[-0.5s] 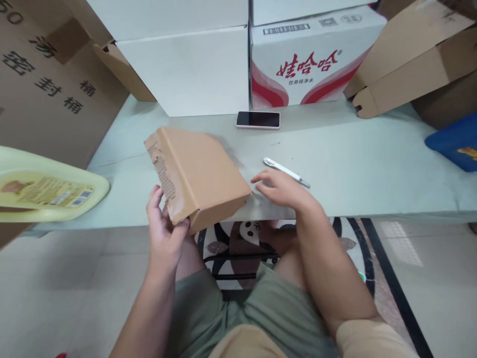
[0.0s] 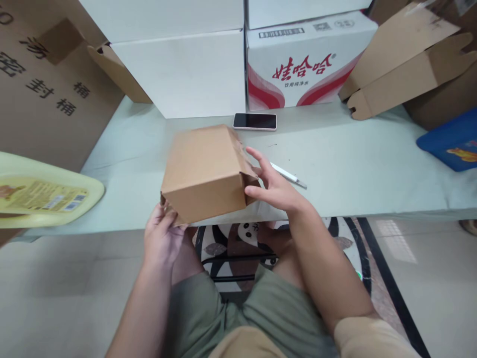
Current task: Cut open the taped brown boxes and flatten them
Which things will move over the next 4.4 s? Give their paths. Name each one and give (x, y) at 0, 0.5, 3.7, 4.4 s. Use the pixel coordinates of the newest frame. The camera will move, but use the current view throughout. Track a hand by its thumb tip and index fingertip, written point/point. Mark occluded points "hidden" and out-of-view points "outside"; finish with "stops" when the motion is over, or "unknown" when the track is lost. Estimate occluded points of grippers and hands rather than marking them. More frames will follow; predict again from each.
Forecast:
small brown cardboard box: (207, 174) (212, 171) (197, 221) (180, 122)
right hand: (240, 191)/(240, 149) (241, 181)/(242, 155) (235, 188)/(233, 192) (242, 167)/(253, 186)

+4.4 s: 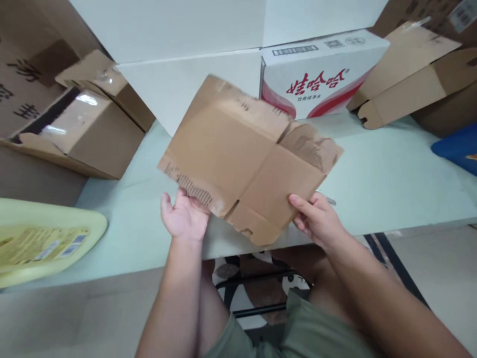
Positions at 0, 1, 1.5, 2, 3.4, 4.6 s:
small brown cardboard box: (250, 159) (395, 86) (394, 81) (392, 77) (378, 86) (378, 86)
small brown cardboard box: (82, 134) (82, 134) (82, 134) (82, 134) (80, 145) (239, 186)
left hand: (159, 192)/(186, 181) (160, 194)/(175, 193) (169, 190)/(178, 193) (166, 193)/(177, 196) (123, 217)/(121, 227) (157, 180)/(180, 179)
right hand: (288, 193)/(290, 209) (394, 111)/(402, 106) unknown

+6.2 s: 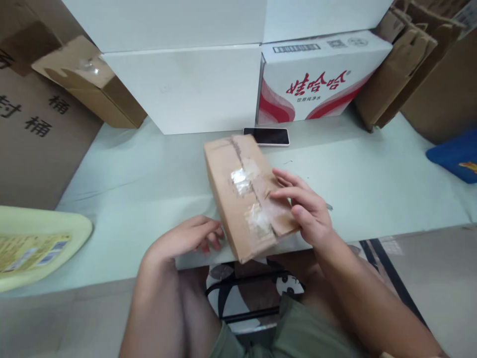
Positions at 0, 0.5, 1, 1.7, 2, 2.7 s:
white utility knife: (328, 207) (328, 207) (340, 200) (358, 190) (333, 223) (331, 221)
small brown cardboard box: (247, 197) (233, 213) (233, 213) (237, 209) stops
left hand: (224, 218)/(219, 236) (205, 197)/(195, 176) (199, 197)/(195, 184) (201, 194)/(198, 179) stops
right hand: (287, 208)/(266, 197) (266, 220)/(253, 227) (278, 201)/(264, 203) (362, 193)/(373, 177) (313, 239)/(325, 220) (309, 236)/(322, 217)

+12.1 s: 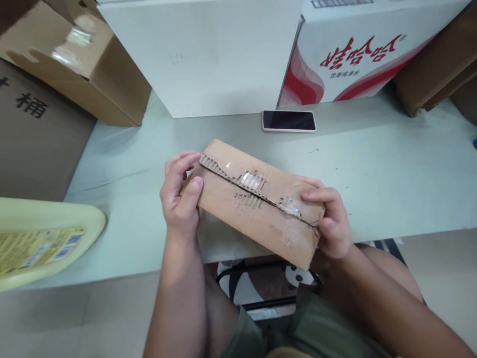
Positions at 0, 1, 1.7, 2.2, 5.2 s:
small brown cardboard box: (257, 202) (259, 202) (258, 202) (259, 202) (257, 213)
left hand: (200, 177)/(197, 164) (196, 178)/(209, 167) (200, 179)/(209, 167) (204, 181)/(212, 170) (225, 187)/(221, 161)
right hand: (317, 221)/(301, 200) (314, 223)/(290, 205) (309, 223)/(288, 200) (305, 226)/(285, 217) (302, 227)/(288, 194)

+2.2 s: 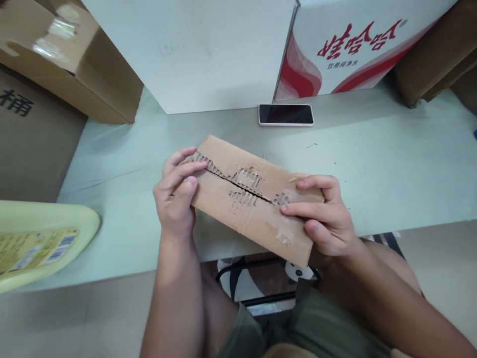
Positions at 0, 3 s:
small brown cardboard box: (253, 199) (252, 210)
left hand: (197, 178)/(205, 167) (219, 184)/(215, 157)
right hand: (302, 223)/(281, 214) (299, 223)/(284, 190)

